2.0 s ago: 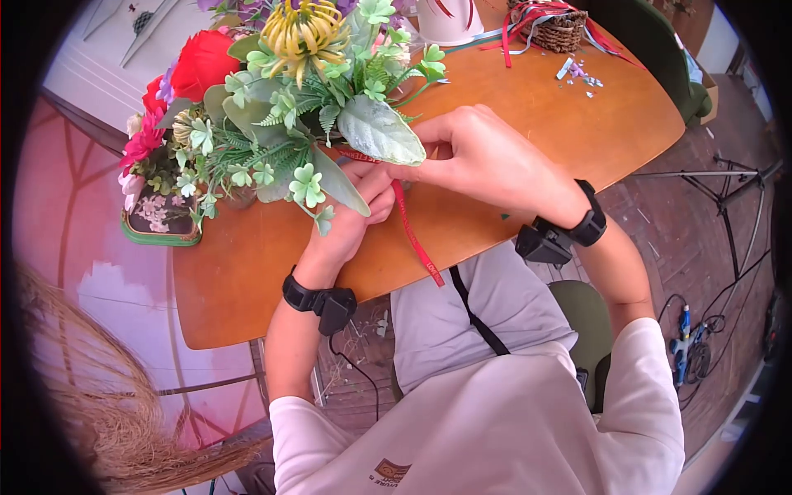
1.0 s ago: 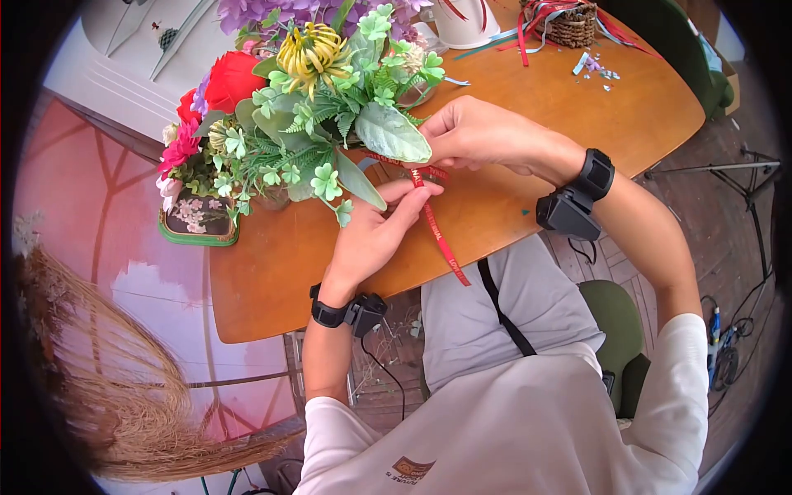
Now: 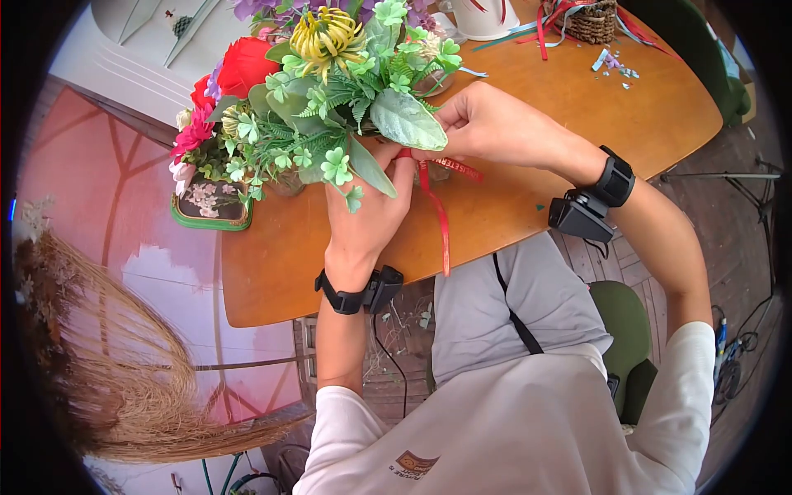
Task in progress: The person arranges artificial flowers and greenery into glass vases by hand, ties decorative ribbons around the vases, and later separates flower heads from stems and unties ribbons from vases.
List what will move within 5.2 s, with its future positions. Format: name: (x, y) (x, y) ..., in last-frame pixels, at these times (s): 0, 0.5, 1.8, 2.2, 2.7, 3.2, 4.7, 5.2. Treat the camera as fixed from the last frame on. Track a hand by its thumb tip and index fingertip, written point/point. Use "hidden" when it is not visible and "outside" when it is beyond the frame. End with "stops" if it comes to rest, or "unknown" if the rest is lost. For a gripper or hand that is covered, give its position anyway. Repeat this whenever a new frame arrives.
red printed ribbon: (423, 173) (433, 175) (446, 181) (396, 155) (384, 144) (385, 149) (377, 164) (375, 160)
left hand: (410, 164)/(403, 154) (417, 159)/(412, 157) (390, 151)/(404, 162) (356, 168)/(376, 180) (368, 167)/(368, 163) (318, 201)/(336, 182) (274, 264)/(378, 229) (316, 206)/(361, 185)
right hand: (420, 154)/(435, 157) (421, 150)/(433, 154) (419, 156)/(425, 155) (428, 137)/(428, 137) (424, 137)/(425, 136) (433, 125)/(438, 124) (434, 107)/(421, 97) (430, 115)/(415, 100)

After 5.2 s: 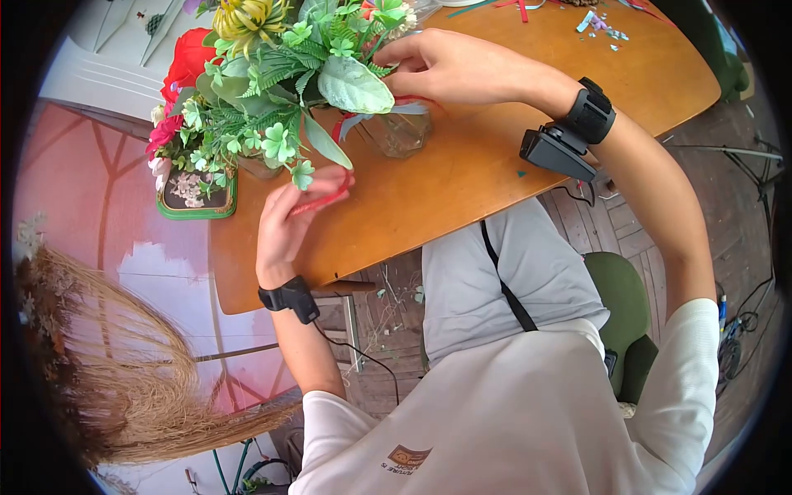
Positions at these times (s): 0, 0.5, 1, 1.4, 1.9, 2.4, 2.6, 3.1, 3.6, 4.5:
red printed ribbon: (340, 134) (376, 104) (374, 104) (369, 108) (364, 111) (359, 113) (365, 105) stops
left hand: (283, 186)/(331, 161) (334, 123)/(334, 112) (329, 123)/(329, 117) (339, 122)/(349, 121) (352, 117)/(363, 133) (337, 125)/(355, 145) (342, 126)/(359, 141) (336, 124)/(348, 128) (335, 123)/(352, 125) (334, 125)/(344, 119)
right hand: (392, 82)/(379, 68) (393, 82)/(382, 72) (394, 79)/(388, 61) (386, 81)/(408, 78) (392, 96)/(406, 93) (400, 89)/(416, 87) (382, 87)/(391, 76) (396, 87)/(408, 82) stops

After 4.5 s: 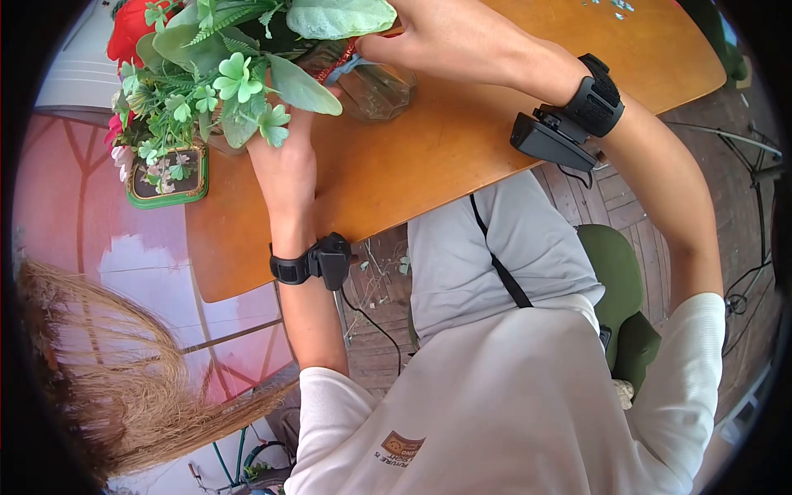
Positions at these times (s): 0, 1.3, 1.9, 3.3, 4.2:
red printed ribbon: (339, 61) (359, 84) (345, 70) (354, 82) (352, 72)
left hand: (302, 87)/(315, 82) (349, 78)/(352, 82) (348, 84)/(364, 90) (338, 83)/(354, 78) (341, 77)/(351, 70)
right hand: (374, 34)/(390, 34) (364, 52)/(378, 46) (366, 52)/(380, 48) (366, 52)/(379, 48) (375, 134)/(387, 120)

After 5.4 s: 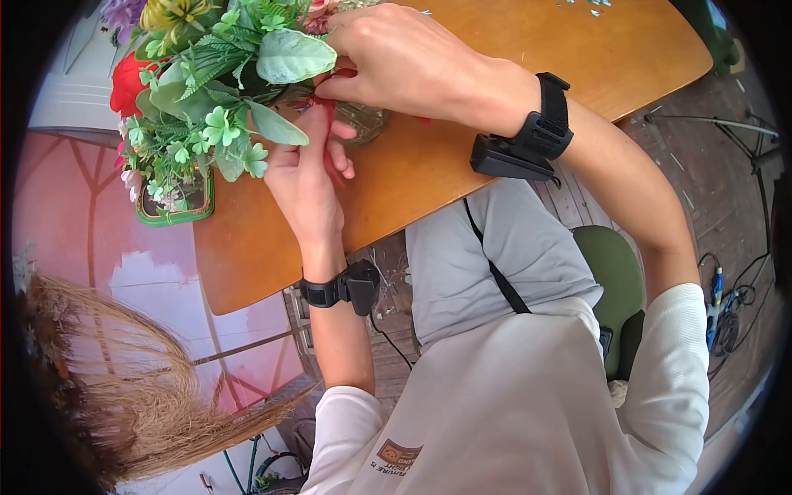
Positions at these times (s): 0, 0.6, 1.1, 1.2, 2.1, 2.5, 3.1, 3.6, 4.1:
left hand: (321, 113)/(327, 107) (313, 116)/(307, 106) (310, 109)/(304, 104) (311, 110)/(305, 105) (300, 114)/(303, 114) (272, 121)/(271, 115) (263, 127)/(259, 111) (250, 134)/(253, 110) (273, 130)/(276, 117)
right hand: (335, 84)/(332, 75) (334, 88)/(339, 73) (332, 95)/(355, 61) (334, 95)/(358, 59) (337, 69)/(331, 64) (357, 63)/(350, 58) (378, 61)/(372, 56) (394, 41)/(400, 43) (330, 73)/(354, 65)

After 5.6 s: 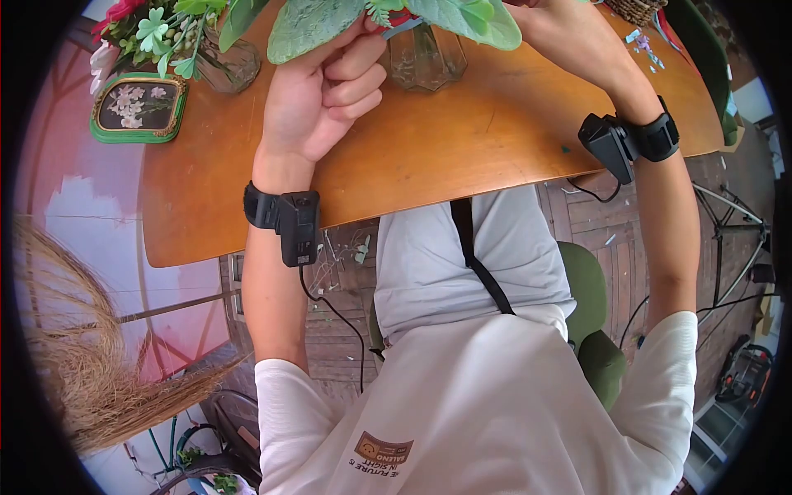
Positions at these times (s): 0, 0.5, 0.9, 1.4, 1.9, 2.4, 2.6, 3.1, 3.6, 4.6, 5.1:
red printed ribbon: (398, 19) (386, 16) (378, 27) (467, 23) (455, 23) (393, 22) (490, 40) (491, 89) (475, 77) (442, 53) (452, 70)
clear glass vase: (423, 57) (423, 57) (423, 57) (423, 57) (429, 59) (425, 69) (415, 78) (426, 78) (422, 65) stops
artificial flower bouquet: (359, 17) (359, 17) (359, 17) (359, 17) outside outside outside outside outside outside outside
left hand: (350, 22)/(357, 36) (357, 18)/(360, 40) (342, 19)/(355, 35) (371, 42)/(367, 31) (354, 57)/(351, 38) (339, 34)/(338, 43) (338, 34)/(338, 39) (316, 63)/(304, 45) (312, 50)/(305, 37) (310, 65)/(322, 54) (400, 31)/(390, 2)
right hand: (471, 2)/outside outside outside (499, 44)/(487, 41) (490, 60)/(476, 70) (498, 47)/(487, 78) (508, 36)/(498, 75) (498, 90)/(512, 115) (498, 87)/(513, 104) (498, 67)/(494, 71) (490, 33)/(488, 46)

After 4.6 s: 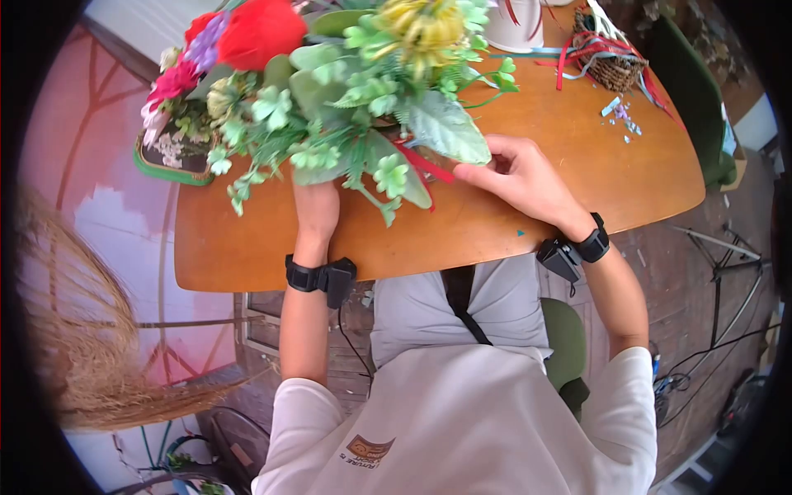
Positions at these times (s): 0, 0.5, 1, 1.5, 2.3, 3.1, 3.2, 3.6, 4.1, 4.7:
red printed ribbon: (421, 162) (424, 181) (419, 159) (425, 142) (475, 133) (422, 131) (421, 131) (452, 139) stops
clear glass vase: (410, 166) (407, 171) (408, 177) (411, 172) hidden (423, 154) stops
artificial flower bouquet: (359, 87) (373, 57) (376, 56) (379, 54) (430, 56) (387, 138) (386, 139) (381, 142) stops
left hand: (326, 159)/(336, 147) (387, 151)/(384, 120) (399, 156)/(393, 119) (405, 164)/(393, 120) (420, 177)/(410, 132) (380, 149)/(370, 126) (378, 147)/(367, 125) (366, 135)/(361, 114) (387, 146)/(376, 114) (385, 145)/(379, 114)
right hand: (459, 177)/(461, 174) (449, 156)/(453, 160) (465, 131)/(465, 117) (463, 117)/(461, 101) (487, 137)/(474, 108) (463, 129)/(457, 95) (464, 130)/(457, 97) (460, 127)/(452, 101) (473, 128)/(474, 113) (470, 141)/(477, 150)

